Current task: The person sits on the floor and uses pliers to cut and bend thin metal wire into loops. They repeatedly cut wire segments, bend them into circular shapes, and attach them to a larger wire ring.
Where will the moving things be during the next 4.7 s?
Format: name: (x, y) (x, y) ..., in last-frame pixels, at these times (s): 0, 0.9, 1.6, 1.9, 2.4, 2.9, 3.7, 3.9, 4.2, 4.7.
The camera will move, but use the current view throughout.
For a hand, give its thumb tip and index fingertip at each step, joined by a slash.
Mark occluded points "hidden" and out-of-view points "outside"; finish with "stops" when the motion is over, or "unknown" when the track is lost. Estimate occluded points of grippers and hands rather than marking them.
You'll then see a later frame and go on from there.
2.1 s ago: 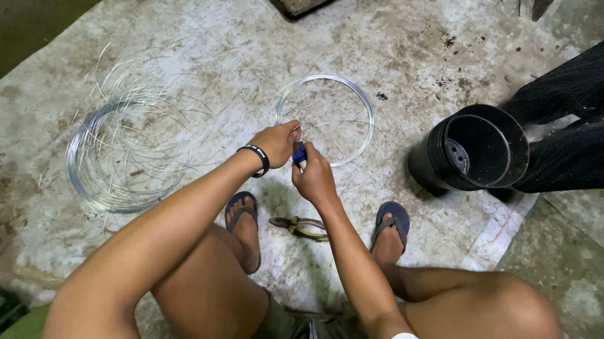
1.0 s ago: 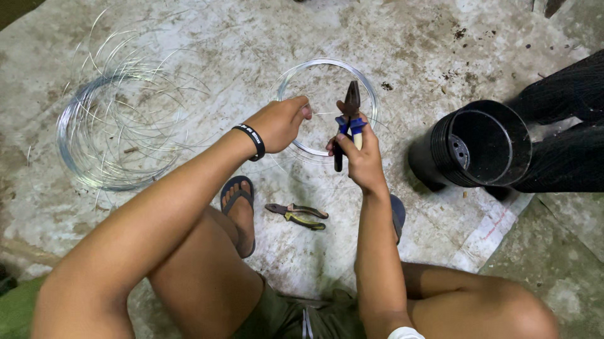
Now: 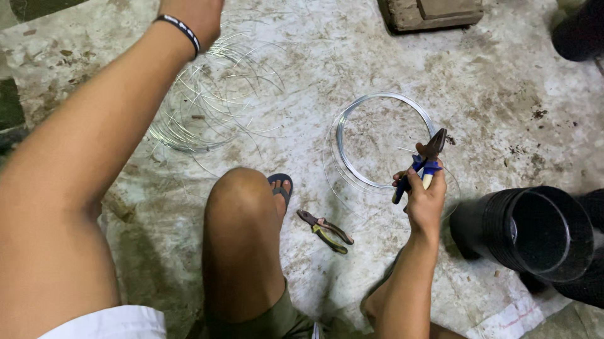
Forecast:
blue and white handled pliers: (422, 165) (478, 208) (435, 241) (462, 254) stops
thin silver wire strand: hidden (410, 161) (418, 142) (420, 144) (440, 146) (439, 150) (433, 155) (435, 154) (430, 151) (431, 147)
left hand: (213, 26)/(217, 16) (404, 159)/(398, 159) (411, 138)/(402, 140) (412, 138)/(403, 144) (406, 106)/(404, 116) (426, 98)/(446, 111) (447, 134)/(444, 134) (442, 136)/(444, 129) (434, 121)/(433, 111) (435, 111)/(425, 80)
right hand: (411, 171)/(421, 150) (431, 196)/(442, 170) (431, 217)/(443, 220) (478, 195)/(466, 177) (456, 192)/(449, 187) (442, 177)/(440, 171) (430, 176)/(426, 171) (431, 176)/(428, 171) (428, 175)/(424, 170) (426, 176)/(422, 170)

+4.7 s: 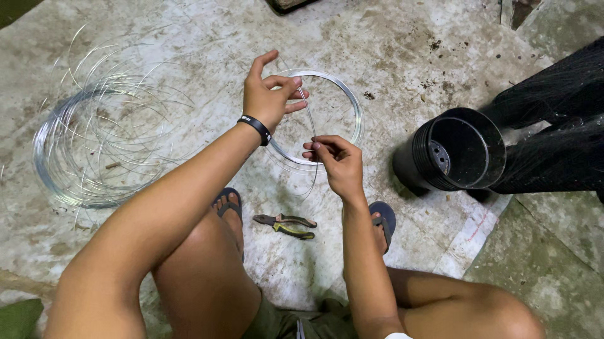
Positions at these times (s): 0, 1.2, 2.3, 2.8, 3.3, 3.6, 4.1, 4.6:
thin silver wire strand: (311, 117) (321, 120) (318, 116) (323, 119) (321, 122) stops
left hand: (297, 82)/(278, 56) (313, 95)/(301, 73) (311, 87)/(304, 69) (318, 96)/(314, 82) (318, 98)/(318, 85) (316, 93)/(315, 79) (312, 90)/(308, 76) (314, 93)/(313, 75)
right hand: (318, 145)/(314, 140) (326, 138)/(324, 124) (324, 138)/(322, 130) (327, 136)/(323, 130) (324, 140)/(319, 139) (322, 142)/(316, 139) (317, 144)/(312, 141) (317, 143)/(310, 142)

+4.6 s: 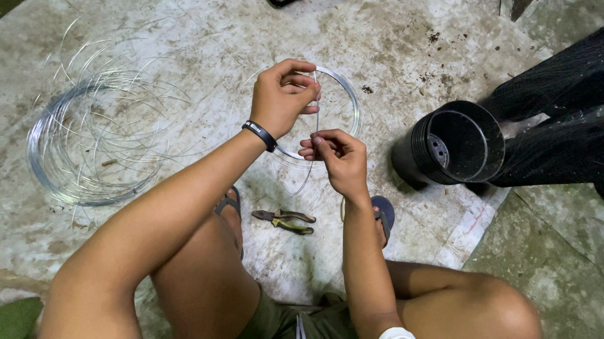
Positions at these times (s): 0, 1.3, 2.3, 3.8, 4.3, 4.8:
thin silver wire strand: (318, 118) (316, 119) (332, 124) (308, 133) (301, 133) (301, 133)
left hand: (316, 87)/(315, 69) (316, 93)/(315, 74) (308, 149)/(320, 140) (307, 111)/(308, 113) (300, 108)/(300, 109) (301, 110)/(301, 110)
right hand: (318, 139)/(312, 138) (315, 142)/(310, 139) (333, 141)/(328, 138) (308, 153)/(310, 148) (300, 154)/(299, 154) (300, 158)/(299, 157)

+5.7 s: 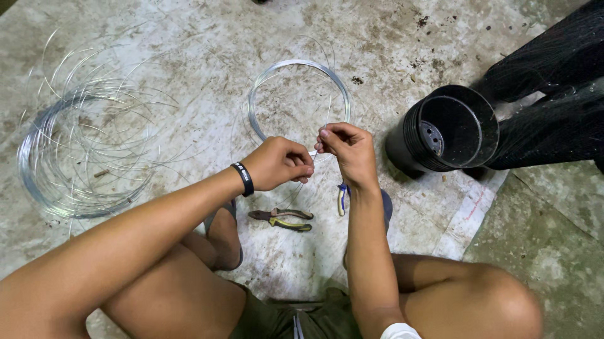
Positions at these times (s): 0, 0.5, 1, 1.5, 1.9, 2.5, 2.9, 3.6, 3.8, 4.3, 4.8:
thin silver wire strand: (319, 146) (321, 145) (316, 140) (285, 129) (279, 127) (304, 140) (315, 144) (285, 134) (282, 129) (286, 130) (303, 142)
left hand: (310, 171)/(308, 172) (312, 169)/(311, 170) (311, 155)/(309, 157) (284, 106)/(284, 108) (278, 103)/(278, 104) (287, 157)/(290, 154) (301, 164)/(300, 162) (285, 127)/(283, 127) (281, 118)/(279, 119) (283, 120)/(284, 120) (293, 159)/(295, 159)
right hand: (325, 133)/(322, 131) (326, 133)/(324, 131) (326, 131)/(319, 128) (279, 155)/(281, 150) (277, 151)/(277, 151) (307, 137)/(307, 135) (322, 131)/(322, 129) (287, 158)/(286, 155) (278, 152)/(279, 150) (282, 151)/(281, 150) (308, 138)/(307, 136)

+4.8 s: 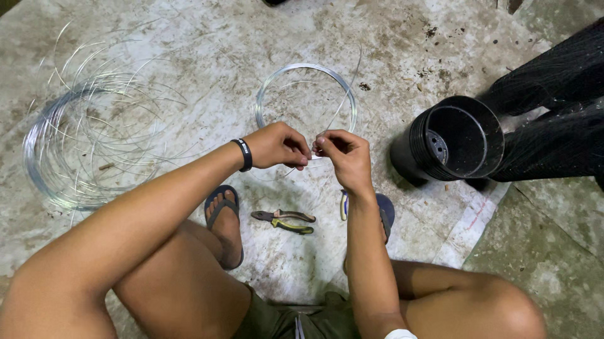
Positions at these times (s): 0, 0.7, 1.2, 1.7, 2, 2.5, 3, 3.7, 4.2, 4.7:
thin silver wire strand: (316, 144) (306, 135) (299, 129) (299, 135) (306, 135) (311, 134) (318, 131) (308, 140) (315, 112) (305, 113)
left hand: (306, 160)/(307, 160) (303, 136)/(305, 136) (298, 120)/(299, 121) (300, 124)/(302, 129) (304, 133)/(307, 134) (310, 131)/(309, 130) (308, 133)/(308, 135) (301, 137)/(299, 131) (311, 101)/(310, 101) (306, 99)/(307, 100)
right hand: (322, 140)/(320, 138) (306, 151)/(304, 147) (287, 150)/(288, 147) (299, 143)/(298, 141) (309, 138)/(308, 135) (307, 141)/(305, 137) (330, 133)/(336, 117) (314, 144)/(316, 146) (318, 115)/(315, 115) (306, 120)/(303, 120)

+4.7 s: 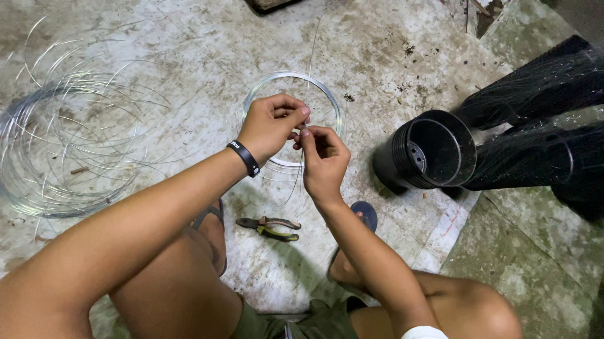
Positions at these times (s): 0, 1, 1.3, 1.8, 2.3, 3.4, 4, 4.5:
blue and white handled pliers: (339, 203) (339, 203) (339, 203) (336, 199) (338, 195) (335, 148) (326, 141) (320, 134)
thin silver wire strand: (304, 124) (300, 126) (297, 117) (287, 126) (292, 128) (296, 133) (297, 130) (301, 133)
left hand: (305, 111)/(306, 112) (306, 111)/(306, 110) (301, 109)/(300, 107) (292, 118)/(292, 116) (295, 125)/(295, 126) (300, 131)/(300, 132) (299, 129)/(299, 131) (303, 132)/(303, 135)
right hand: (305, 131)/(302, 131) (301, 132)/(299, 131) (320, 123)/(317, 122) (322, 213)/(343, 209) (328, 195)/(341, 197) (351, 171)/(330, 153) (338, 160)/(319, 139) (330, 156)/(317, 132)

